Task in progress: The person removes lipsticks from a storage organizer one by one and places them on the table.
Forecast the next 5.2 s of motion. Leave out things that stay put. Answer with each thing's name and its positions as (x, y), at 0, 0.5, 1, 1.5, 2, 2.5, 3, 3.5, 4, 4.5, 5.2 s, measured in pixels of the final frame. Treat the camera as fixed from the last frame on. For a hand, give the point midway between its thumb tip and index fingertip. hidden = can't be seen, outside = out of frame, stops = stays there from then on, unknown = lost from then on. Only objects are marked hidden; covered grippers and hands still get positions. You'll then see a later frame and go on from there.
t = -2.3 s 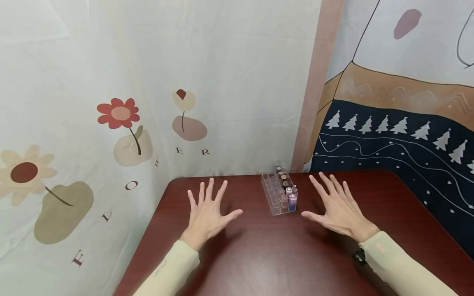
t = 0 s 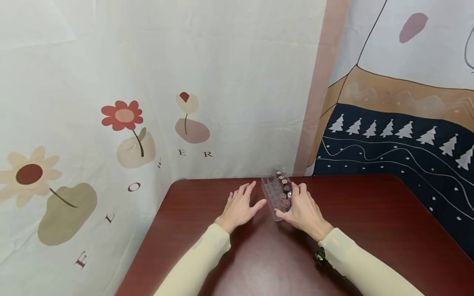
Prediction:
clear plastic lipstick organizer: (277, 197) (273, 200) (274, 205) (273, 208) (272, 210) stops
left hand: (254, 191) (251, 187) (248, 193) (243, 197) (240, 200) (240, 206) (248, 211) stops
right hand: (278, 198) (278, 203) (279, 207) (284, 208) (285, 207) (284, 206) (285, 206) (283, 205) (283, 209) stops

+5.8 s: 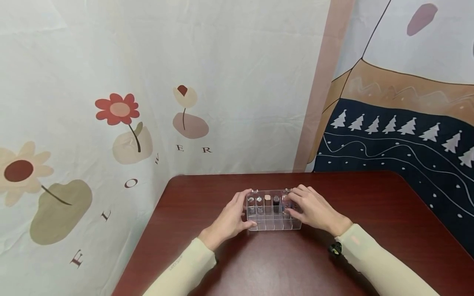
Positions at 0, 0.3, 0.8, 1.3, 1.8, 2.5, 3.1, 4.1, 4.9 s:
clear and gold lipstick: (287, 207) (286, 207) (287, 207) (290, 203) (295, 193) (311, 184) (318, 192) (318, 197) (319, 196)
right hand: (279, 207) (280, 207) (281, 204) (283, 198) (290, 190) (306, 183) (311, 189) (312, 196) (305, 192)

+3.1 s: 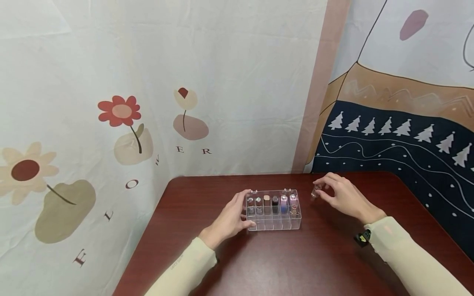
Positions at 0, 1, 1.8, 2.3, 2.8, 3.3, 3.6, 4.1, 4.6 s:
right hand: (309, 189) (310, 196) (303, 192) (292, 202) (287, 207) stops

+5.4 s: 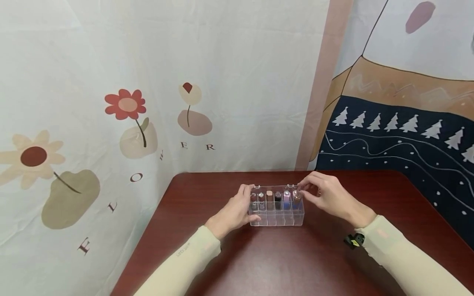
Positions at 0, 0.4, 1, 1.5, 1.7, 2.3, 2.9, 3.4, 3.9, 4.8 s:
clear and gold lipstick: (298, 195) (302, 191) (314, 184) (324, 179) (327, 179) (333, 184) (332, 195) stops
right hand: (294, 192) (300, 185) (313, 177) (323, 173) (327, 173) (332, 178) (328, 188) (327, 191) (325, 192) (323, 188)

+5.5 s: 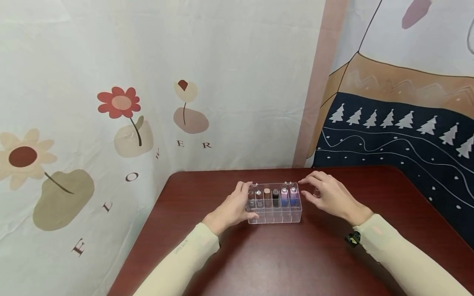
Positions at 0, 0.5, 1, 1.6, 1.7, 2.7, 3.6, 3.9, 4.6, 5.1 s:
pink and blue gradient lipstick: (294, 197) (294, 197) (294, 197) (293, 198) (293, 197) (293, 197) (293, 191) (295, 188) (304, 180) (316, 177)
right hand: (296, 189) (290, 192) (289, 193) (286, 194) (286, 195) (285, 194) (288, 186) (290, 184) (302, 176) (315, 174)

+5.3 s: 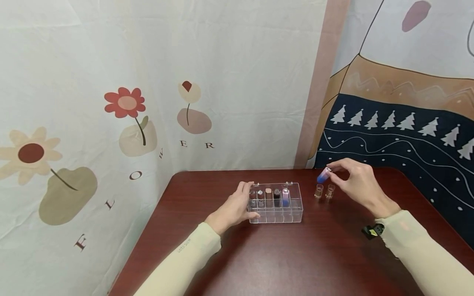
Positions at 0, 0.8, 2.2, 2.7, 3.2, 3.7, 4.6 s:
pink and blue gradient lipstick: (324, 175) (340, 175) (340, 192) (340, 193) (340, 194) (339, 195) hidden
right hand: (322, 172) (338, 171) (336, 187) (335, 188) (336, 187) (325, 183) (297, 186)

